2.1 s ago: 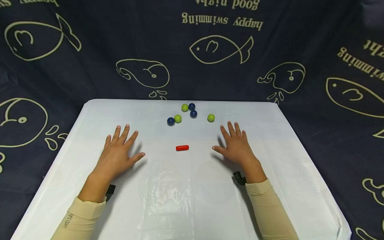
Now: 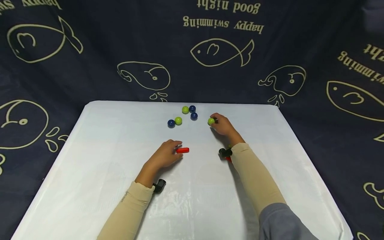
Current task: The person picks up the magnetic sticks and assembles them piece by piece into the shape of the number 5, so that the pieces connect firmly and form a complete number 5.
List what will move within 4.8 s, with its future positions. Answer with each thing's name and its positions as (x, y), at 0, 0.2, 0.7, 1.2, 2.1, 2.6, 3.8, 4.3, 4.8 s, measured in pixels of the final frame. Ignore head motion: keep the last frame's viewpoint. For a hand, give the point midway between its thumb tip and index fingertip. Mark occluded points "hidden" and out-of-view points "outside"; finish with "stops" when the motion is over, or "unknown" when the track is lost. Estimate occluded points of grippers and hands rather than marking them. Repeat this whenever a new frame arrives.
green ball: (211, 121) (211, 123) (207, 128) (204, 141) (197, 149) stops
dark blue ball: (171, 124) (171, 124) (171, 124) (171, 124) (171, 124) (171, 124) (171, 123) (171, 132) (172, 146)
left hand: (182, 150) (182, 150) (180, 151) (181, 148) (184, 151) (172, 142) (171, 123) (172, 132) (172, 146)
right hand: (212, 121) (211, 122) (207, 127) (204, 141) (196, 150) stops

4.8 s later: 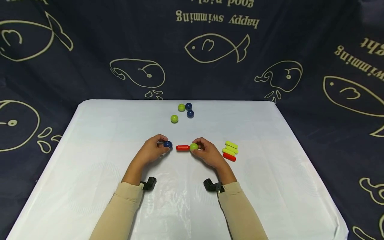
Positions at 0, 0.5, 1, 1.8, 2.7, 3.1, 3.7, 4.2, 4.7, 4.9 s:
red magnetic stick: (229, 157) (229, 157) (229, 157) (229, 157) (229, 157) (230, 159) (211, 157) (187, 157) (175, 158) (175, 158)
right hand: (192, 148) (192, 148) (192, 148) (203, 143) (229, 159) (230, 161) (212, 158) (188, 155) (176, 156) (176, 156)

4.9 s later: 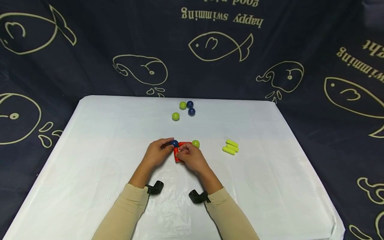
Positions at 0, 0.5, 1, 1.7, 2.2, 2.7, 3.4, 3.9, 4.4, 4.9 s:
dark blue ball: (191, 112) (191, 112) (191, 112) (191, 112) (191, 112) (191, 112) (191, 113) (192, 115) (195, 115) (198, 124)
right hand: (178, 153) (177, 154) (178, 154) (177, 155) (186, 140) (194, 120) (191, 111) (191, 113) (195, 113) (197, 123)

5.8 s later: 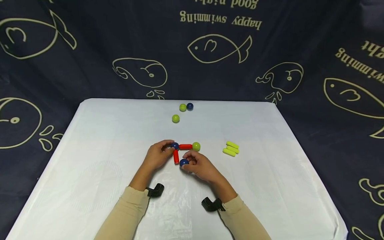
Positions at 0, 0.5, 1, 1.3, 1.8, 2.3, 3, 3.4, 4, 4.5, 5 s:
dark blue ball: (184, 163) (179, 168) (177, 168) stops
yellow-green magnetic stick: (229, 152) (229, 152) (229, 152) (229, 152) (229, 152) (229, 152) (229, 152) (230, 153) (224, 157) (204, 163) (188, 168)
left hand: (174, 146) (174, 146) (173, 146) (174, 146) (174, 146) (172, 147) (175, 167) stops
right hand: (184, 164) (178, 169) (177, 169) (175, 169) (175, 169) (196, 157) (232, 149) (230, 154) (224, 158) (204, 164) (188, 169)

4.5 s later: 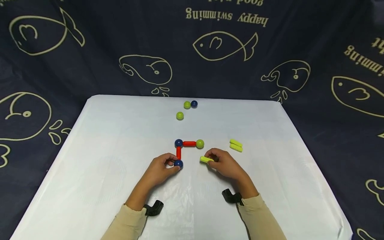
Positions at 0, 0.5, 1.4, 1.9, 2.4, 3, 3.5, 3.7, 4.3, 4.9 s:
yellow-green magnetic stick: (207, 160) (191, 165) stops
green ball: (180, 116) (180, 116) (180, 116) (180, 116) (180, 116) (180, 116) (179, 116) (179, 118) (181, 124) (194, 134)
right hand: (207, 162) (192, 166) (192, 166) (194, 145) (189, 124) (182, 114) (179, 116) (179, 118) (180, 123) (194, 134)

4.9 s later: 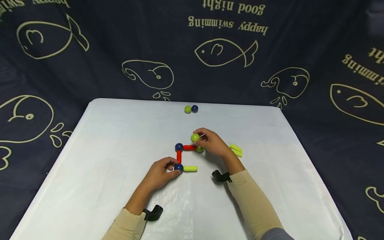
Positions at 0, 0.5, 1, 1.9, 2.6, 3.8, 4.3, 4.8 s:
green ball: (200, 149) (200, 149) (200, 149) (200, 149) (200, 149) (200, 149) (200, 149) (201, 141)
red magnetic stick: (179, 157) (179, 157) (179, 157) (179, 157) (179, 157) (179, 157) (179, 157) (181, 149)
dark blue ball: (179, 169) (179, 168) (179, 168) (179, 168) (179, 168) (179, 167) (179, 167) (180, 159)
yellow-green magnetic stick: (190, 169) (190, 169) (190, 169) (190, 169) (190, 169) (190, 169) (190, 169) (192, 160)
green ball: (195, 138) (205, 163) (203, 167) (202, 167) (202, 167) (202, 167) (202, 167) (202, 159)
yellow-green magnetic stick: (236, 152) (236, 152) (236, 152) (236, 152) (237, 152) (228, 159) (217, 161) (213, 162)
left hand: (179, 169) (179, 169) (179, 169) (179, 169) (180, 169) (179, 169) (180, 169) (180, 161)
right hand: (194, 138) (204, 163) (202, 169) (207, 164) (235, 152) (227, 160) (217, 161) (212, 162)

